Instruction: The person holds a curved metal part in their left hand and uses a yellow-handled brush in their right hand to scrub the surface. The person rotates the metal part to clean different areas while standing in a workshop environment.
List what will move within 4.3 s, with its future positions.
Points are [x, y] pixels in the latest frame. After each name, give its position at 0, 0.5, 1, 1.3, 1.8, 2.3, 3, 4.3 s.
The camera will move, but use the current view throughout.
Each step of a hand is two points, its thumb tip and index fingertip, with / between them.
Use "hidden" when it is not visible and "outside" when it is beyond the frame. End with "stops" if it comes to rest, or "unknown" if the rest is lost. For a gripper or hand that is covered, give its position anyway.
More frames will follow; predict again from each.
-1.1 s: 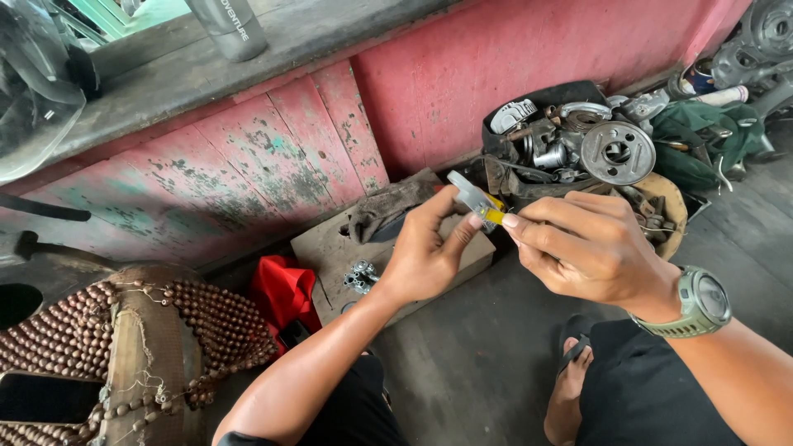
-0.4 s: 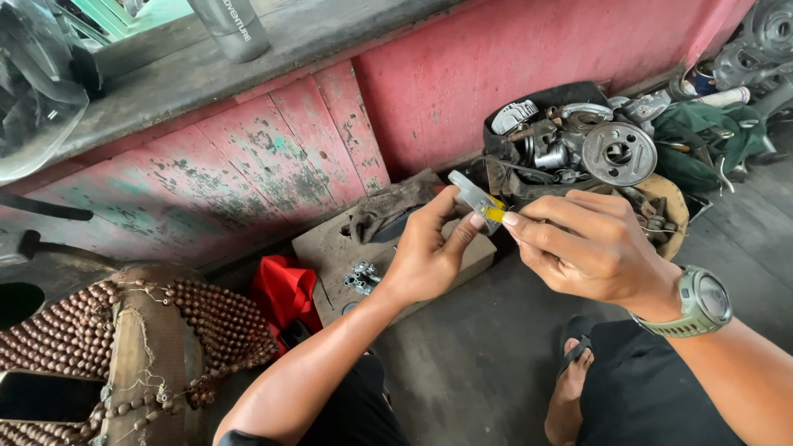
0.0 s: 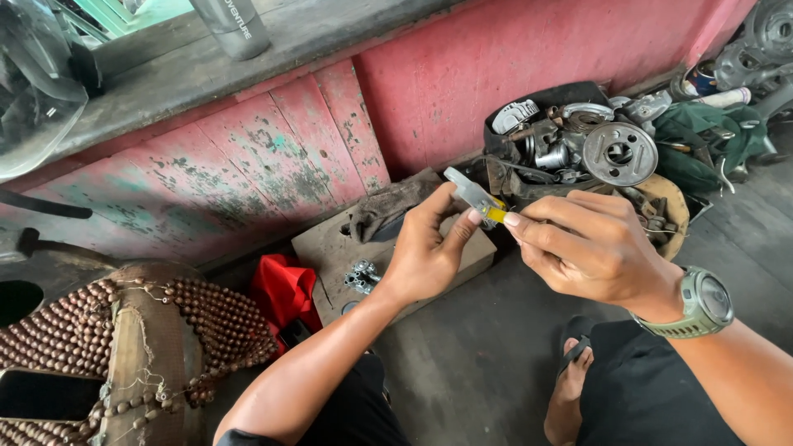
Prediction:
curved gray metal part: [471, 195] [486, 208] [491, 216] [484, 208] [486, 215] [471, 200] [487, 214] [476, 203]
left hand: [481, 211]/[483, 207] [493, 226]/[490, 227] [500, 233]/[502, 228] [492, 227]/[492, 226] [491, 233]/[491, 228] [481, 216]/[480, 217] [491, 232]/[492, 226] [482, 221]/[482, 220]

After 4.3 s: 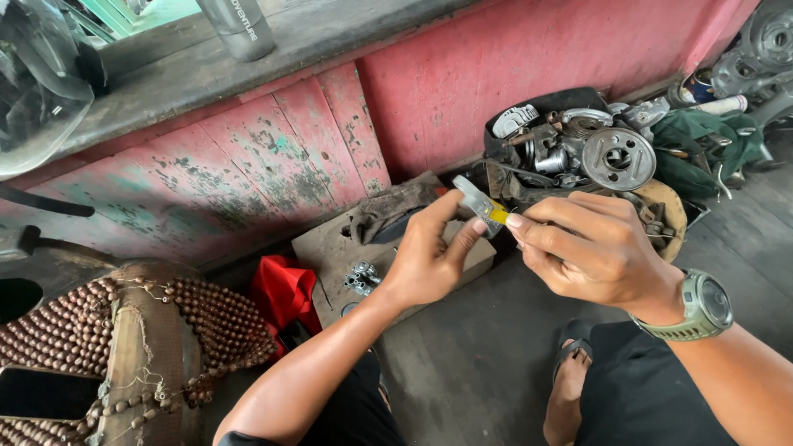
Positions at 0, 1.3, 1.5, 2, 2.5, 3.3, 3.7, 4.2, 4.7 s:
curved gray metal part: [478, 203] [498, 225] [488, 209] [498, 224] [486, 208] [492, 213] [496, 219] [474, 193] [481, 198]
yellow-handled brush: [507, 219] [507, 223] [510, 220] [511, 219] [511, 218] [512, 218] [512, 219] [520, 200] [506, 214]
left hand: [484, 221]/[484, 220] [499, 239]/[503, 233] [490, 226]/[478, 230] [501, 239]/[507, 231] [490, 226]/[486, 226] [494, 231]/[487, 232] [498, 236]/[496, 234] [474, 205]/[484, 205] [482, 215]/[490, 213]
right hand: [519, 229]/[524, 233] [520, 232]/[518, 232] [523, 230]/[526, 232] [521, 231]/[524, 230] [525, 227]/[525, 229] [522, 228]/[527, 231] [522, 229]/[527, 232] [533, 213]/[531, 210] [515, 224]/[514, 225]

